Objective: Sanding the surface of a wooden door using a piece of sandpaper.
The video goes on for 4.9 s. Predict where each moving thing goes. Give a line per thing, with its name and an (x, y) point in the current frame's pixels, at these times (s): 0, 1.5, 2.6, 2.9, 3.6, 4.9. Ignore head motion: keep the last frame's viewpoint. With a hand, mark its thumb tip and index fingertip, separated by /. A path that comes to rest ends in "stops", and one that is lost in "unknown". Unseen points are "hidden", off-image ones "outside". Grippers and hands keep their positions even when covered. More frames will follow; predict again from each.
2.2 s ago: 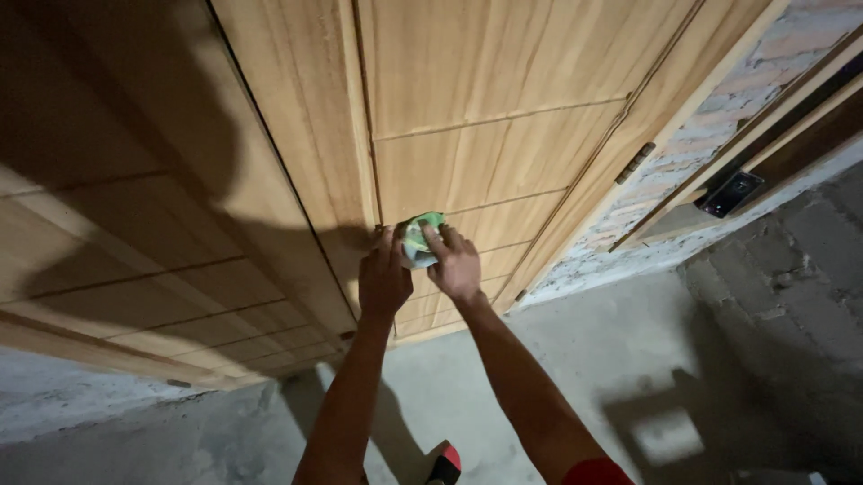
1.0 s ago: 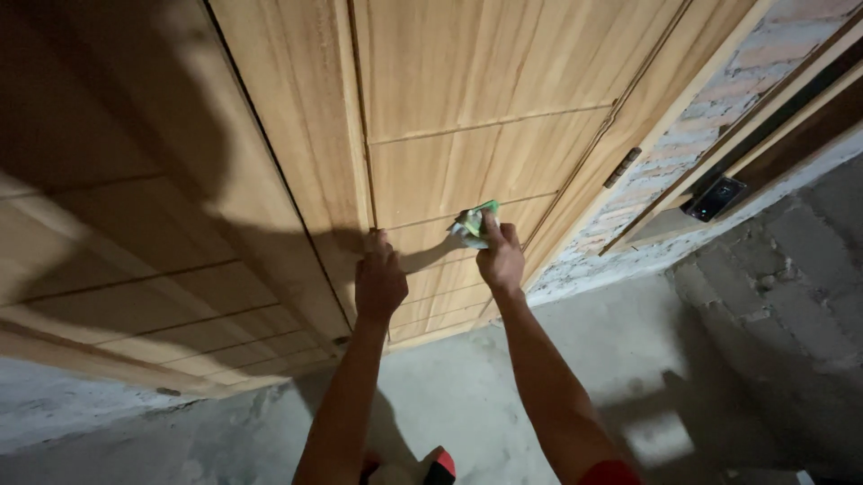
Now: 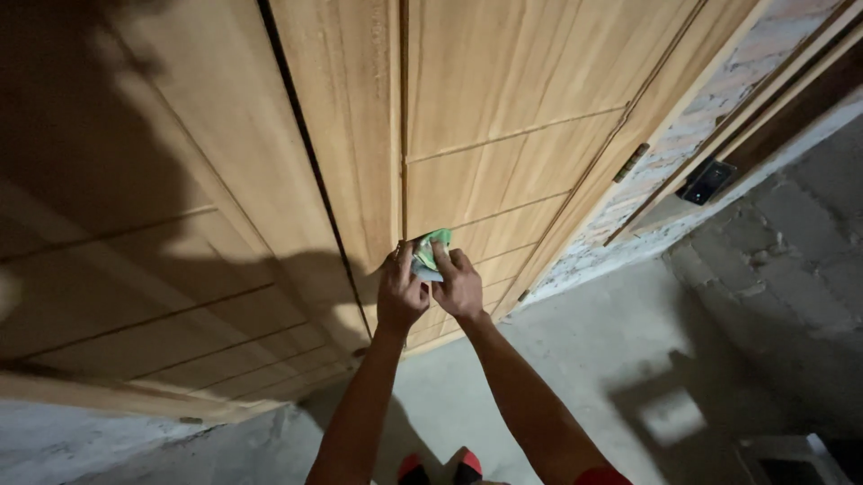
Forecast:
green patterned sanding cloth: (429, 253) (559, 212) (592, 204) (628, 197) (503, 208) (559, 183)
left hand: (422, 278)/(418, 262) (516, 251)/(518, 232) (527, 242)/(523, 230) (526, 244)/(519, 231) (486, 239)/(492, 219) (465, 223)/(474, 202)
right hand: (435, 276)/(435, 238) (576, 231)/(572, 197) (601, 214)/(606, 186) (633, 199)/(645, 189) (496, 228)/(498, 208) (556, 194)/(573, 173)

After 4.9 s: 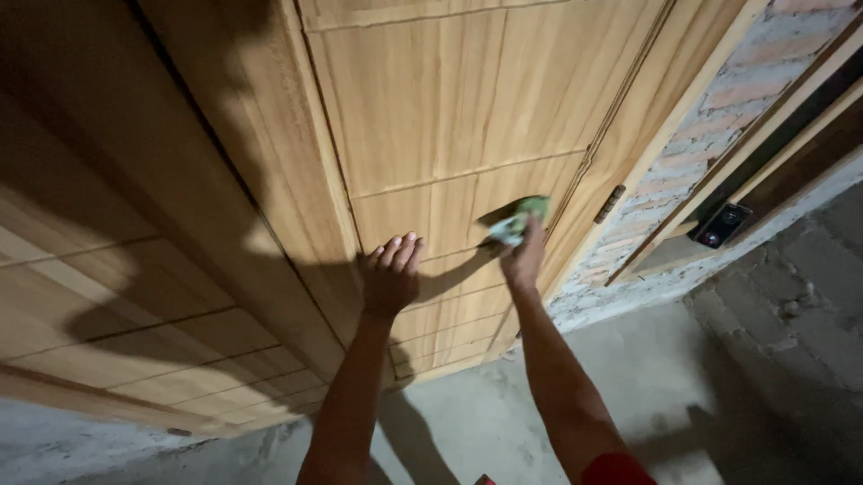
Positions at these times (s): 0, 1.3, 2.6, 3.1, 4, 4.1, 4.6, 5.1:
green patterned sanding cloth: (516, 222) (442, 244) (545, 179) (546, 181) (568, 175) (555, 188) (546, 201) (551, 211)
left hand: (412, 260)/(421, 240) (415, 236)/(412, 208) (466, 214)/(464, 178) (477, 211)/(483, 178) (525, 202)/(530, 169) (531, 202)/(532, 167) (514, 195)/(519, 167) (508, 195)/(515, 168)
right hand: (513, 233)/(530, 213) (439, 272)/(436, 240) (520, 201)/(547, 162) (519, 208)/(543, 161) (520, 198)/(561, 158) (517, 204)/(551, 167) (532, 220)/(560, 181) (545, 226)/(553, 199)

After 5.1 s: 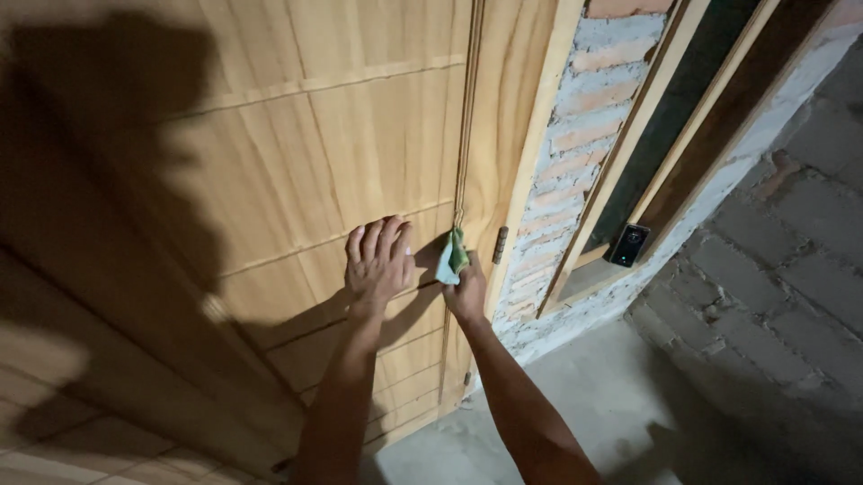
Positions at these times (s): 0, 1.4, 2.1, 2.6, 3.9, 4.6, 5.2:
green patterned sanding cloth: (453, 257) (455, 263) (452, 234) (460, 223) (446, 221) (453, 257) (455, 265)
left hand: (404, 250)/(405, 224) (410, 258)/(407, 237) (440, 265)/(445, 238) (430, 252)/(436, 225) (420, 255)/(421, 231) (417, 257)/(421, 230) (422, 282)/(425, 250)
right hand: (450, 272)/(453, 246) (451, 280)/(463, 258) (444, 242)/(444, 228) (433, 260)/(446, 226) (431, 251)/(438, 222) (433, 281)/(451, 253) (428, 299)/(422, 269)

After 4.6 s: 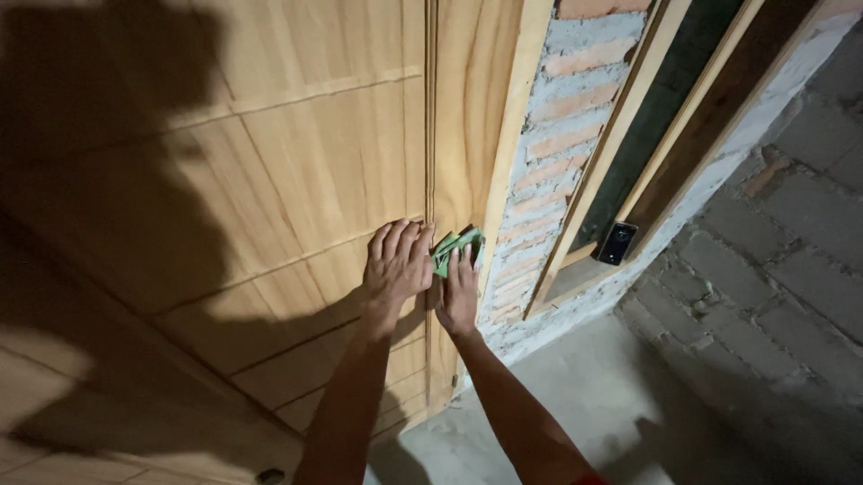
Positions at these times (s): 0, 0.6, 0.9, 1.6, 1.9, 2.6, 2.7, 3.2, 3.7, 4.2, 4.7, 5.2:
green patterned sanding cloth: (458, 251) (461, 258) (452, 282) (470, 231) (459, 260) (456, 259) (458, 237) (456, 277) (432, 283) (429, 258) (435, 275) (463, 264)
left hand: (424, 250)/(428, 223) (429, 276)/(431, 244) (425, 302)/(428, 274) (414, 296)/(420, 267) (415, 297)/(419, 268) (417, 296)/(418, 270) (416, 296)/(417, 272) (417, 297)/(417, 271) (408, 293)/(412, 270) (411, 298)/(406, 272) (417, 307)/(415, 280) (408, 304)/(407, 281)
right hand: (439, 274)/(457, 246) (434, 293)/(428, 262) (446, 303)/(434, 283) (464, 231)/(479, 215) (452, 263)/(469, 241) (448, 262)/(465, 243) (451, 236)/(468, 218) (449, 282)/(462, 265) (421, 299)/(424, 274) (421, 275)/(421, 246) (438, 285)/(440, 267) (473, 265)/(484, 256)

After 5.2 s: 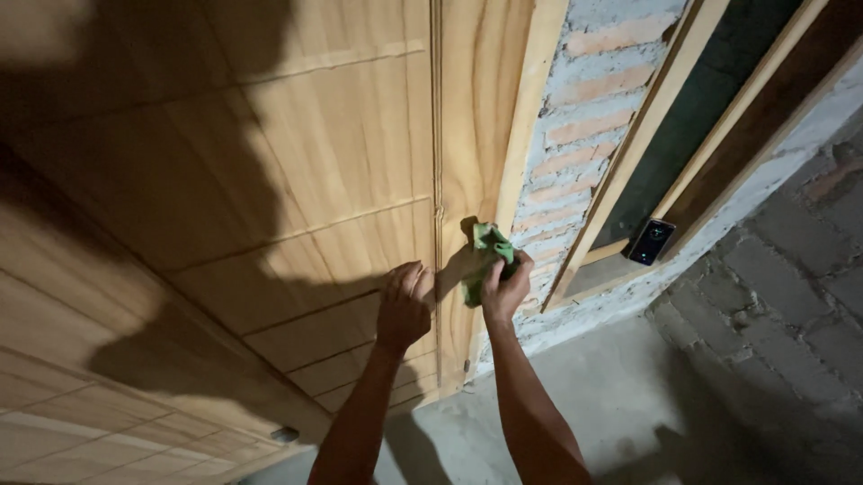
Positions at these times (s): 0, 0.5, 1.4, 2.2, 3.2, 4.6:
green patterned sanding cloth: (488, 256) (434, 272) (463, 277) (471, 286) (469, 183) (437, 171)
left hand: (427, 293)/(428, 269) (422, 289)/(415, 267) (450, 269)/(438, 261) (464, 278)/(470, 282) (424, 227)/(430, 190) (371, 108)/(363, 60)
right hand: (499, 258)/(511, 249) (442, 283)/(444, 276) (481, 286)/(487, 253) (492, 270)/(503, 250) (440, 218)/(447, 177) (404, 216)/(408, 170)

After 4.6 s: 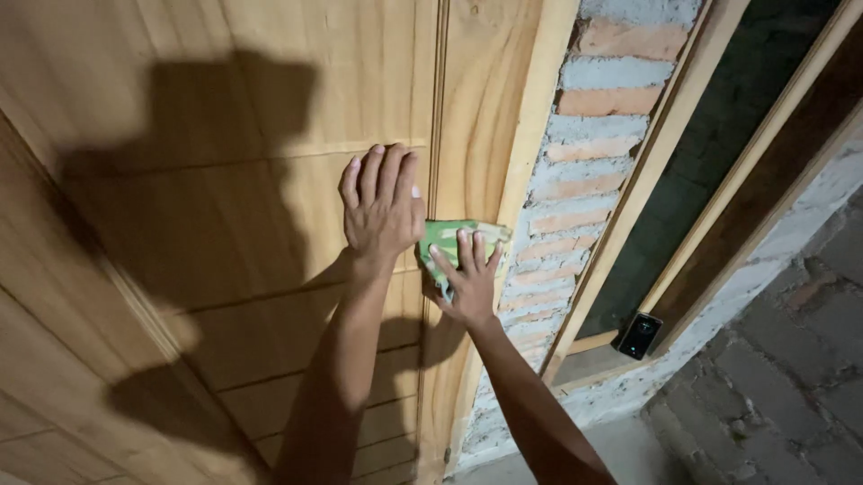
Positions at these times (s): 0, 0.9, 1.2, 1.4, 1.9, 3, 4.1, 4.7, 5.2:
green patterned sanding cloth: (458, 248) (467, 155) (508, 157) (467, 172) (466, 163) (498, 155) (506, 169) (501, 256) (475, 181)
right hand: (425, 288)/(433, 245) (426, 199)/(432, 150) (467, 194)/(475, 143) (428, 209)/(432, 163) (432, 189)/(434, 153) (465, 175)/(481, 138) (489, 184)/(512, 151) (475, 267)/(501, 238) (433, 212)/(446, 162)

